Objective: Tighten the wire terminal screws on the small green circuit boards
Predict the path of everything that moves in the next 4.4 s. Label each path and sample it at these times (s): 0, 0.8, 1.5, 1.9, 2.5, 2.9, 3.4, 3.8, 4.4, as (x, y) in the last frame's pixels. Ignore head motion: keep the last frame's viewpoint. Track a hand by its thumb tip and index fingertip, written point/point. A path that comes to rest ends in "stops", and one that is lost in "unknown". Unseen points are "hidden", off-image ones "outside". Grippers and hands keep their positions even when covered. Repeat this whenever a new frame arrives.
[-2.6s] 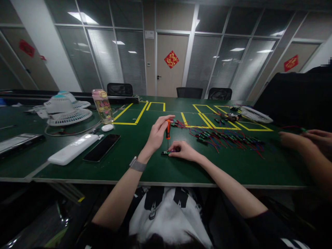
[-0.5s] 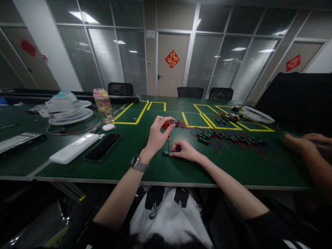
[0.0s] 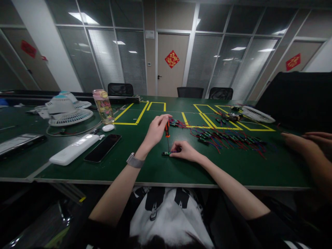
left hand: (167, 117)/(172, 118) (174, 130)/(175, 122) (173, 129)/(180, 122) (173, 126)/(179, 121) (170, 121)/(173, 115) (168, 121)/(173, 114) (169, 121)/(174, 114) (167, 121)/(174, 115) (170, 121)/(175, 114)

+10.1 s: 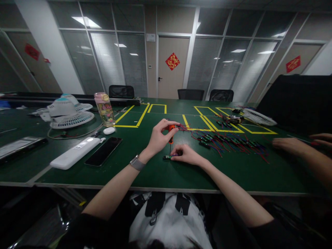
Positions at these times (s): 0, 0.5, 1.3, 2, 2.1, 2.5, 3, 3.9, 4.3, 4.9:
left hand: (178, 129)/(180, 125) (178, 128)/(179, 125) (171, 126)/(177, 119) (176, 129)/(178, 124) (175, 128)/(180, 121) (175, 127)/(180, 120) (172, 125)/(178, 122) (175, 127)/(178, 121) stops

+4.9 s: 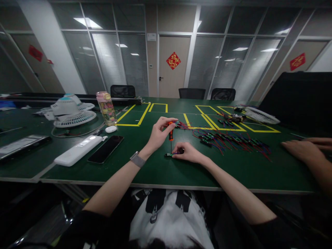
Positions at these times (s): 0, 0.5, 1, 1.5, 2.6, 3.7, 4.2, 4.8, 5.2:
left hand: (175, 124)/(177, 120) (173, 123)/(179, 118) (172, 122)/(177, 116) (175, 124)/(177, 118) (173, 123)/(179, 117) (179, 128)/(180, 121) (182, 127)/(184, 123) (175, 122)/(182, 118) (176, 125)/(181, 118)

